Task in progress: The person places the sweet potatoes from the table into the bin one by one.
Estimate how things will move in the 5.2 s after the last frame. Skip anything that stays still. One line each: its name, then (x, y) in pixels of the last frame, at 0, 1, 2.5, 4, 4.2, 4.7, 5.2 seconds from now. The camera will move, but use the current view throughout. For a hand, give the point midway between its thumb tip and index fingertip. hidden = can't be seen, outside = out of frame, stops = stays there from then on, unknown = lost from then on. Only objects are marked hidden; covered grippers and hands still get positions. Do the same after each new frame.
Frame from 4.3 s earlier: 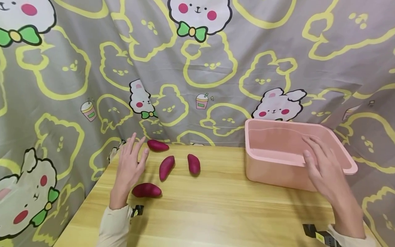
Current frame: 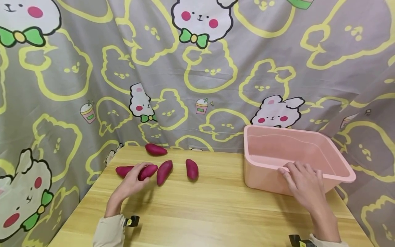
purple sweet potato: (147, 172) (154, 159) (163, 150) (184, 151) (188, 150) (199, 149) (208, 147)
left hand: (151, 173) (156, 161) (164, 150) (183, 151) (188, 150) (198, 149) (207, 147)

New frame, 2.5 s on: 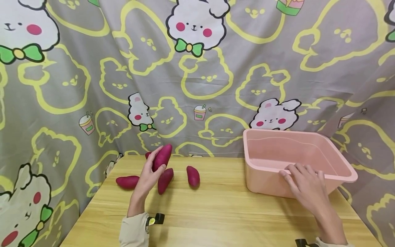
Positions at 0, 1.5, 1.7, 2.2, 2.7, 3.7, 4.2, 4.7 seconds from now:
purple sweet potato: (162, 157) (184, 157) (188, 156) (199, 155) (208, 153) (224, 149) (234, 149) (242, 150)
left hand: (164, 157) (183, 158) (187, 157) (197, 155) (207, 153) (222, 150) (232, 149) (238, 150)

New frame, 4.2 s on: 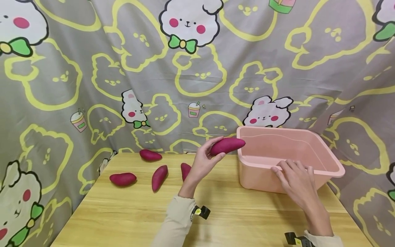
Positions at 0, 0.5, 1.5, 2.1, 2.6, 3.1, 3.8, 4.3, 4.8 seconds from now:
purple sweet potato: (226, 145) (234, 147) (250, 151) (251, 155) (257, 156) (262, 157) stops
left hand: (225, 146) (231, 147) (249, 151) (253, 153) (254, 157) (245, 157) (225, 161) (212, 157) (202, 156)

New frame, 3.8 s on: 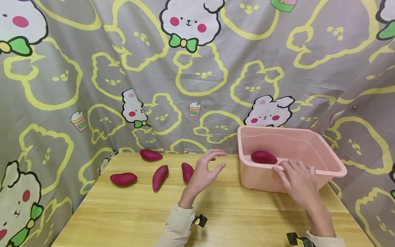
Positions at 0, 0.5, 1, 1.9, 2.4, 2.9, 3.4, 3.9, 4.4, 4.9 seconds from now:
left hand: (227, 161) (213, 157) (203, 155) (193, 159) (194, 163) (192, 166) (191, 168) stops

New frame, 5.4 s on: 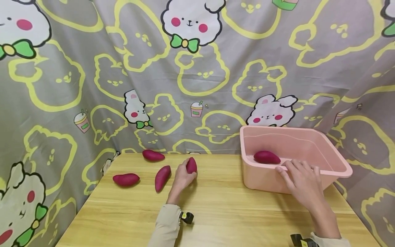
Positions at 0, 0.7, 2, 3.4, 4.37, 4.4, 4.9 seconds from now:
purple sweet potato: (191, 167) (192, 162) (193, 153) (204, 152) (211, 150) (211, 150) (217, 149)
left hand: (191, 167) (192, 162) (194, 153) (206, 153) (213, 151) (213, 151) (217, 151)

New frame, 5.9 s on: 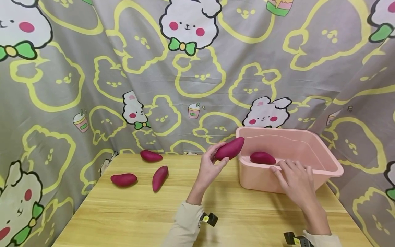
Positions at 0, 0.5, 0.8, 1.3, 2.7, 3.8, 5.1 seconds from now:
purple sweet potato: (230, 149) (235, 150) (240, 150) (247, 150) hidden hidden hidden
left hand: (228, 151) (233, 152) (237, 151) (244, 151) (250, 155) (231, 158) (205, 155)

